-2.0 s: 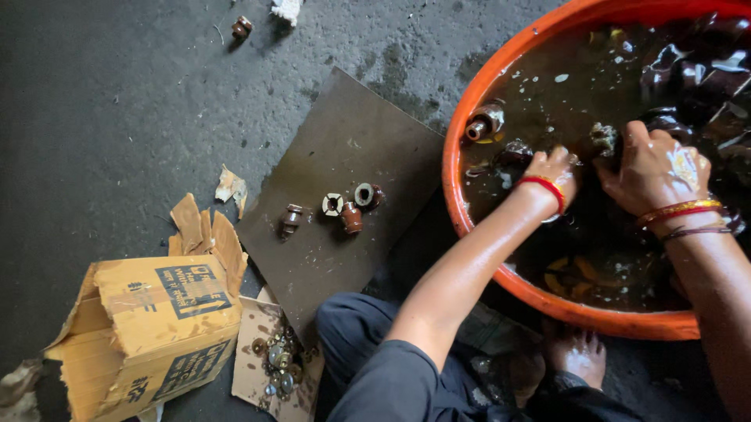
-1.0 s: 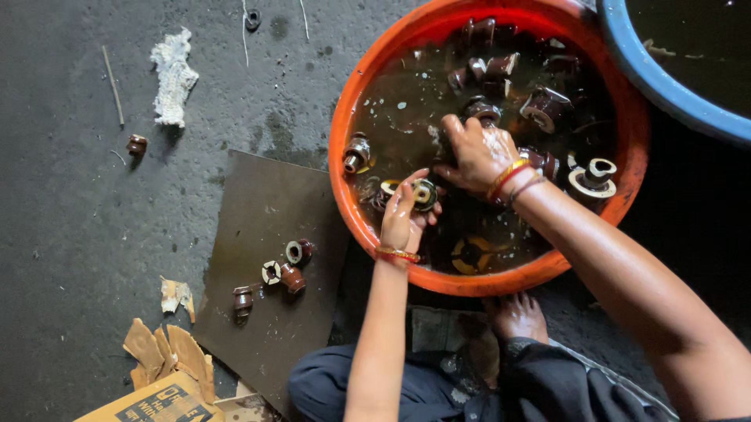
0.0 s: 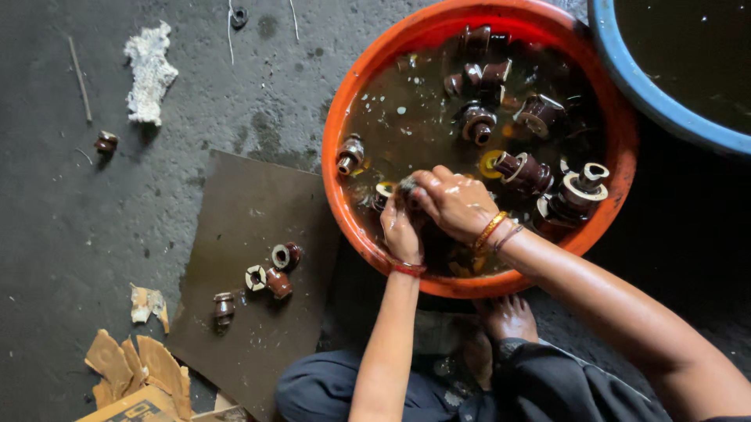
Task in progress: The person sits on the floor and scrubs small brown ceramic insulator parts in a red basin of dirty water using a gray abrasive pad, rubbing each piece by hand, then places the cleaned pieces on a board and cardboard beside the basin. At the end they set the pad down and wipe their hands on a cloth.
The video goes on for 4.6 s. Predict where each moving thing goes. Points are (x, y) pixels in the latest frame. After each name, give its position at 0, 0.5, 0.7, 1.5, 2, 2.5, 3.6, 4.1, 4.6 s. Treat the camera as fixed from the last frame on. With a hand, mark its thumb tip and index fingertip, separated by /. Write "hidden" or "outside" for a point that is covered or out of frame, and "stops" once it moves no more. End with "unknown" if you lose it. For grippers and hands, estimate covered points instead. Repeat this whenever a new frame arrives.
gray abrasive scrubbing pad: (410, 188) (420, 188) (435, 196) (430, 201) (439, 209) (447, 201) hidden hidden hidden
small round metal fitting: (411, 202) (417, 195) (416, 192) (424, 197) (424, 195) (428, 197) (317, 150) outside hidden
left hand: (398, 197)/(408, 187) (412, 195)/(421, 182) (394, 197)/(398, 184) (403, 192)/(419, 176) (406, 190)/(426, 169) (388, 193)/(419, 176) (310, 146)/(304, 135) outside (149, 396)/(151, 385)
right hand: (417, 195)/(416, 180) (430, 193)/(423, 182) (441, 208)/(435, 198) (434, 210)/(433, 200) (449, 209)/(445, 203) (450, 221)/(444, 208) (505, 152)/(510, 147) unknown

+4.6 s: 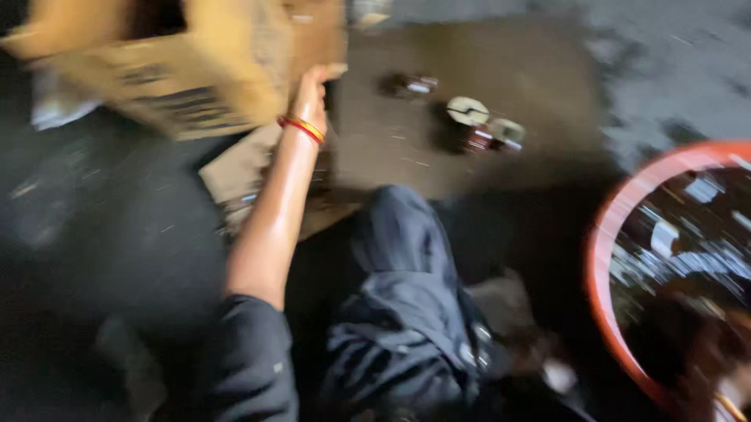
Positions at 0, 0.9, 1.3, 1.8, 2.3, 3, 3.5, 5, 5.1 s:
gray abrasive scrubbing pad: hidden outside (716, 264) outside outside stops
brown ceramic insulator with notched white end: hidden (634, 245) (629, 238) (625, 243) (669, 262) (659, 274) (663, 266) stops
left hand: (324, 56)/(322, 49) (613, 258)/(627, 234) (622, 199)/(630, 231) (605, 209)/(612, 228) (636, 233)/(621, 242) (633, 243)/(613, 252) (617, 225)/(619, 244) (633, 226)/(648, 254) (636, 228)/(651, 251)
right hand: (718, 318)/(724, 323) (681, 269)/(693, 269) (651, 253)/(657, 246) (650, 271)/(689, 262) (636, 275)/(642, 271) (647, 280)/(643, 281) (637, 278)/(653, 276) outside unknown

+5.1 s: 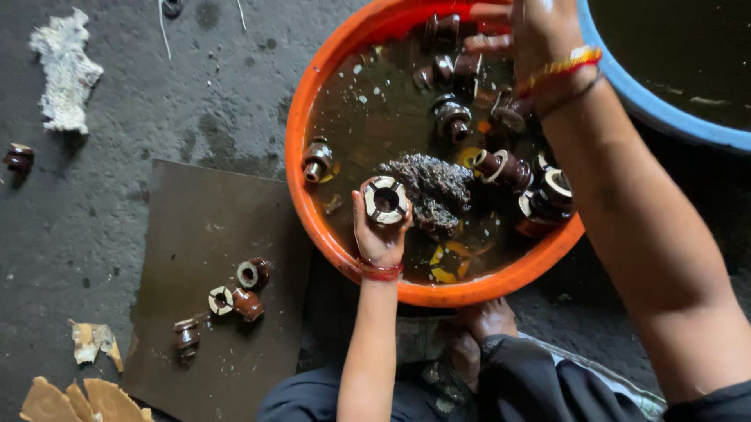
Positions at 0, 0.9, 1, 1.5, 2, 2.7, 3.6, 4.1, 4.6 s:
gray abrasive scrubbing pad: (432, 185) (396, 154) (394, 170) (417, 158) (385, 200) (423, 185) (412, 98) (390, 148) (394, 188)
brown ceramic insulator with notched white end: (385, 200) (372, 182) (374, 181) (383, 172) (391, 190) (406, 191) (362, 193) (366, 188) (379, 198)
left hand: (352, 193)/(379, 182) (382, 180)/(361, 166) (361, 174)/(364, 164) (363, 172)/(387, 161) (358, 178)/(399, 164) (390, 196)/(399, 173) (330, 194)/(366, 176) (341, 195)/(364, 178) (356, 185)/(381, 174)

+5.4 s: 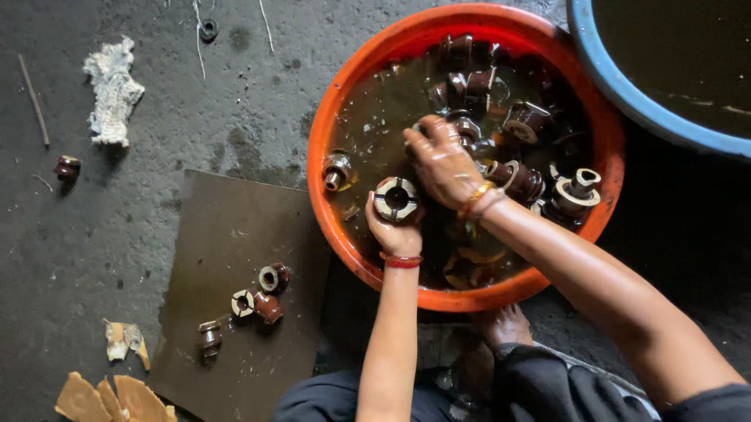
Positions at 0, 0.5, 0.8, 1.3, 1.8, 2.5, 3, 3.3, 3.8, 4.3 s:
gray abrasive scrubbing pad: (420, 134) (458, 206) (413, 173) (411, 190) (462, 173) (419, 202) (420, 198) (417, 206) (401, 138) (387, 171)
brown ceramic insulator with notched white end: (395, 199) (394, 200) (403, 205) (394, 204) (382, 194) (403, 197) (407, 179) (403, 183) (378, 163) (376, 174)
left hand: (369, 194)/(389, 181) (382, 189)/(407, 179) (377, 190)/(397, 179) (369, 192)/(388, 181) (356, 195)/(373, 181) (377, 186)/(409, 176) (386, 187)/(407, 167) (379, 190)/(391, 163) (388, 169)/(360, 148) (398, 184)/(377, 148)
right hand: (422, 161)/(414, 136) (390, 218)/(387, 203) (399, 181)/(407, 173) (410, 194)/(417, 182) (408, 179)/(400, 150) (425, 214)/(406, 204) (431, 209)/(415, 190) (428, 201)/(406, 191) (406, 159)/(401, 142) (393, 187)/(387, 162)

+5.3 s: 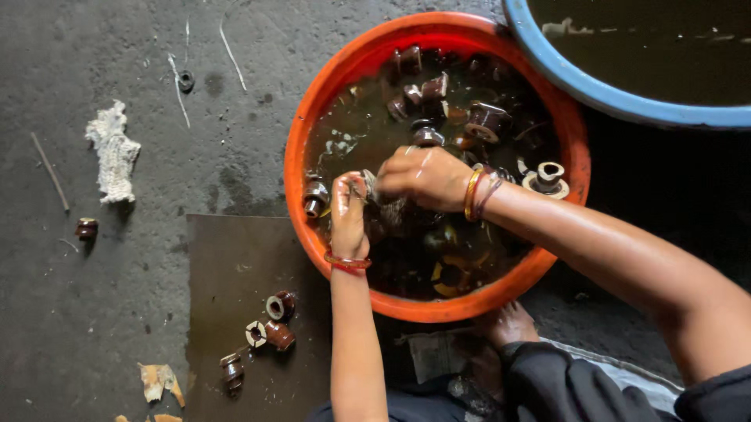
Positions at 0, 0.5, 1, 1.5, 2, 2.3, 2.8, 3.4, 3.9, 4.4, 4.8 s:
gray abrasive scrubbing pad: (387, 202) (387, 179) (386, 153) (384, 189) (430, 155) (427, 155) (448, 140) (440, 115) (439, 121) (390, 155) (381, 150)
brown ceramic insulator with notched white end: (367, 188) (360, 176) (354, 165) (377, 195) (350, 197) (338, 197) (319, 214) (277, 375) (267, 365) stops
left hand: (358, 181)/(360, 174) (369, 168)/(363, 148) (362, 162)/(355, 144) (359, 176)/(380, 175) (363, 212)/(348, 175) (353, 206)/(332, 180) (342, 219)/(321, 189) (277, 349)/(275, 359) (322, 197)/(317, 192) (391, 226)/(384, 222) (363, 214)/(373, 205)
right hand: (413, 190)/(386, 183) (379, 173)/(370, 147) (394, 167)/(378, 149) (388, 185)/(379, 169) (417, 141)/(423, 135) (420, 147)/(426, 135) (414, 206)/(399, 169) (448, 169)/(429, 136) (454, 158)/(433, 130) (393, 194)/(377, 175) (386, 179)/(371, 159)

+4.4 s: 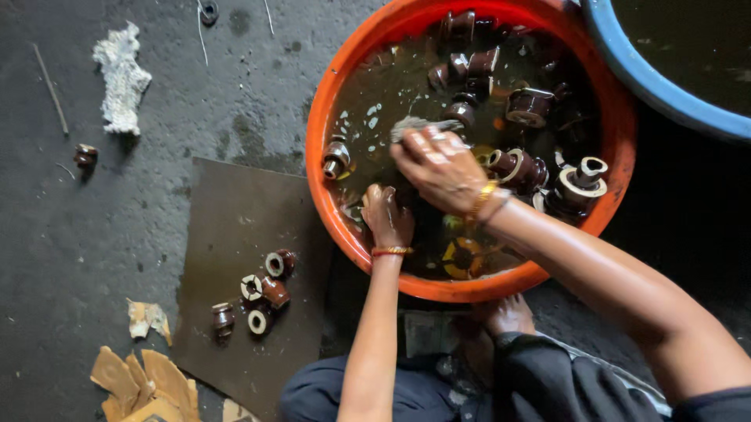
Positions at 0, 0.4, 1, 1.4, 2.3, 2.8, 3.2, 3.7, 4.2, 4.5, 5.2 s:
gray abrasive scrubbing pad: (420, 129) (407, 123) (410, 146) (410, 142) (390, 172) (385, 167) (403, 172) (408, 166) (418, 164) (415, 149) (409, 156)
brown ceramic insulator with notched white end: hidden (391, 188) (409, 173) (387, 191) (401, 160) (403, 160) (361, 162) (361, 159) (268, 341) (271, 339) (279, 334)
left hand: (402, 203)/(396, 197) (377, 186)/(389, 179) (411, 187)/(410, 167) (385, 185)/(377, 177) (363, 159)/(394, 147) (360, 157)/(392, 144) (343, 136)/(360, 140) (380, 151)/(366, 138) (270, 310)/(271, 325) (261, 256)/(238, 257) (391, 168)/(379, 144)
right hand: (416, 170)/(403, 147) (407, 154)/(395, 131) (415, 139)/(415, 138) (415, 155)/(418, 149) (403, 193)/(396, 174) (407, 190)/(393, 167) (433, 184)/(409, 170) (436, 177)/(417, 165) (438, 167)/(423, 163) (443, 169)/(423, 151) (431, 169)/(428, 152)

